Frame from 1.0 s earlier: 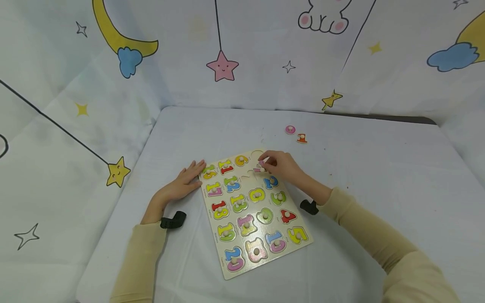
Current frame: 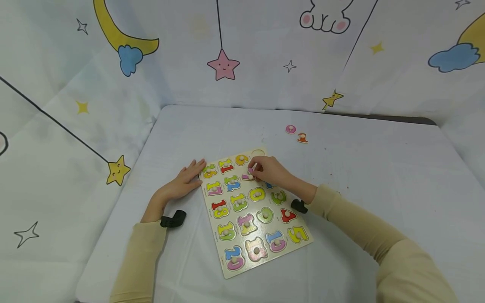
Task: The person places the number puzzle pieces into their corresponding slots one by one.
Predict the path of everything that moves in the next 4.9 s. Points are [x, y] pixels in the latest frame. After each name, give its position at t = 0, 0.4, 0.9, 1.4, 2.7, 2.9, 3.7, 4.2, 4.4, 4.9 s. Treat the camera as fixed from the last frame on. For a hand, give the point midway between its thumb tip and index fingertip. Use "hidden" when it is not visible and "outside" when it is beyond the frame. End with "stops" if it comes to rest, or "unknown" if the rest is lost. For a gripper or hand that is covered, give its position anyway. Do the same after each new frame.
right hand: [250, 172] [250, 172] [251, 173] [250, 176] [300, 141] [299, 143] [305, 143] stops

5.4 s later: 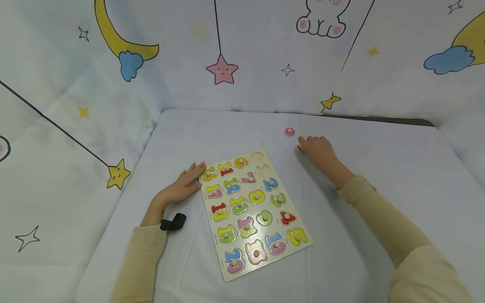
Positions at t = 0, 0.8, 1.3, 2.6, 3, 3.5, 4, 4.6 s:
orange number 1 puzzle piece: [300, 149] [303, 154] [286, 160] [264, 169] stops
right hand: [307, 146] [308, 152] [290, 156] [266, 165] [267, 167] [267, 167] [279, 146] [287, 131]

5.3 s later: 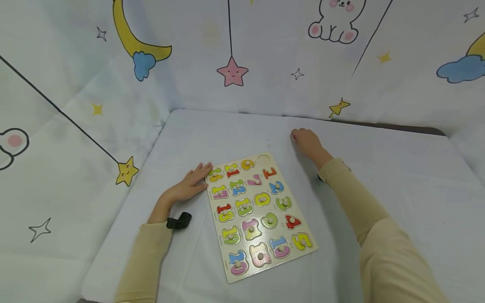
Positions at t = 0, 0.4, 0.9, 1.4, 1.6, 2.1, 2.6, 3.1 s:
pink number 0 puzzle piece: hidden [296, 132] [299, 137] [297, 147] [287, 149] [267, 157] [263, 159] hidden
right hand: [297, 138] [299, 134] [301, 139] [298, 144] [289, 145] [271, 153] [268, 156] unknown

